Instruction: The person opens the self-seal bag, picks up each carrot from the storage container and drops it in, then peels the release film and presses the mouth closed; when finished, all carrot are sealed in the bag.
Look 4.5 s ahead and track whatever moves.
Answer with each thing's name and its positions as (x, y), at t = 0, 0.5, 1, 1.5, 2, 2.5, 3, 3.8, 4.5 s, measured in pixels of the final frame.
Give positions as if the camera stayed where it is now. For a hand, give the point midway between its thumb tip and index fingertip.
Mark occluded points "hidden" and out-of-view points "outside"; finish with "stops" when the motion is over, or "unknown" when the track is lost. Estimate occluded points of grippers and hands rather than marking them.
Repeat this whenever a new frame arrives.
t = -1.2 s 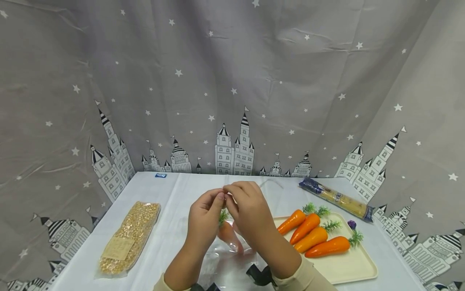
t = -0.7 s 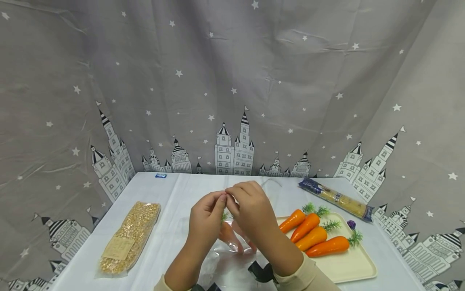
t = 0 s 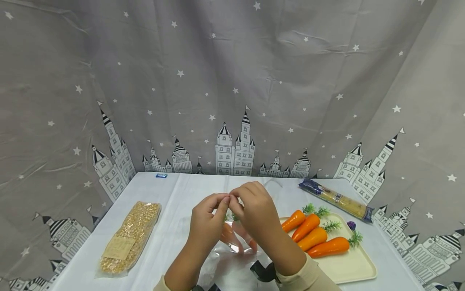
thin release film strip: hidden hidden (238, 195) (245, 190) (251, 188) (257, 188) (265, 186) (277, 188) (286, 183)
left hand: (223, 198) (224, 199) (224, 199) (220, 197) (213, 196) (208, 195) (205, 195) (201, 196) (201, 198)
right hand: (224, 195) (227, 194) (233, 189) (242, 182) (256, 176) (274, 173) (290, 168) (319, 170) (326, 161)

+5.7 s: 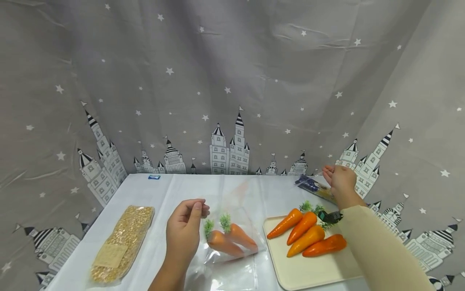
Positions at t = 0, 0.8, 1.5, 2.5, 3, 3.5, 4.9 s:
right hand: (327, 165) (331, 178) (257, 186) (253, 195) (258, 195) (259, 197) (267, 204)

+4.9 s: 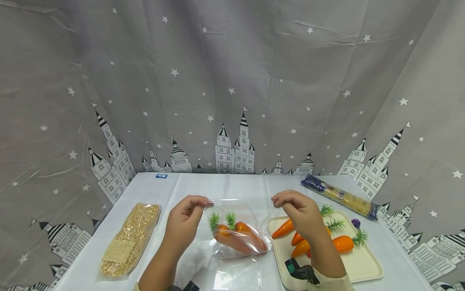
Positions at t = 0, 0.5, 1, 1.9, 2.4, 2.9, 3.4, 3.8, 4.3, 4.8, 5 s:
left hand: (197, 203) (201, 202) (202, 198) (204, 196) (209, 204) (212, 205) (211, 209) (208, 211) stops
right hand: (271, 203) (272, 203) (268, 201) (271, 194) (262, 194) (211, 203) (221, 213) (239, 215) (251, 215) (259, 211) (261, 210)

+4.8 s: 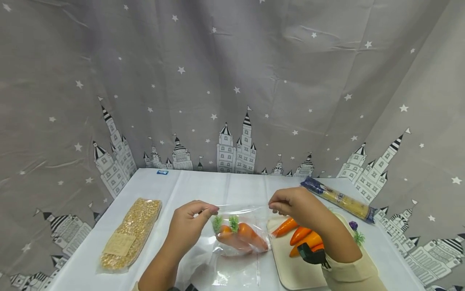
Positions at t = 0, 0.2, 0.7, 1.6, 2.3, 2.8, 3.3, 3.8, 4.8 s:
clear bag with two carrots: (241, 232) (242, 232) (239, 232) (235, 225) (234, 220) (229, 216) (219, 212) (205, 191) (197, 191)
left hand: (208, 209) (209, 208) (209, 208) (220, 228) (215, 222) (213, 219) (205, 214) (192, 192) (182, 193)
right hand: (260, 209) (263, 208) (263, 207) (246, 232) (239, 235) (233, 229) (226, 222) (211, 201) (199, 202)

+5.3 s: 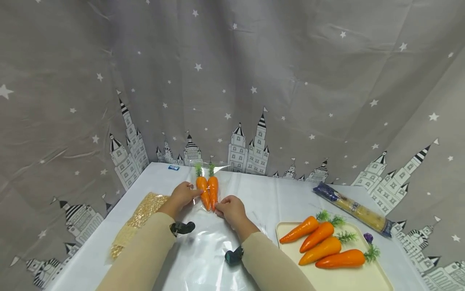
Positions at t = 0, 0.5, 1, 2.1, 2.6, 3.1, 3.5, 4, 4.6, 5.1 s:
empty clear self-seal bag: (212, 256) (212, 256) (212, 256) (225, 257) stops
left hand: (189, 188) (185, 180) (221, 216) (221, 254) (234, 249) (237, 253) unknown
right hand: (209, 204) (212, 204) (243, 200) (253, 254) (249, 260) (249, 261) (249, 260) (248, 259) stops

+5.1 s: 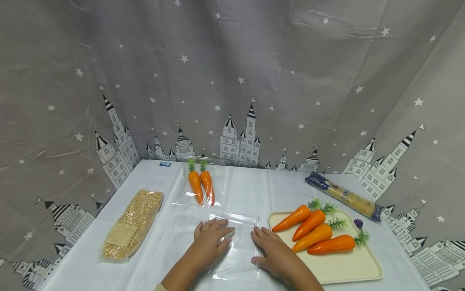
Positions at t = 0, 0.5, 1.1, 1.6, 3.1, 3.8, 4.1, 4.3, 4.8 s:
orange toy carrot: (336, 244) (336, 244) (336, 244) (336, 244) (336, 245) (336, 246) (335, 247) (333, 248) (326, 241)
right hand: (241, 247) (242, 247) (266, 228) (301, 229) (333, 240) (333, 242) (334, 244) (332, 245) (325, 239)

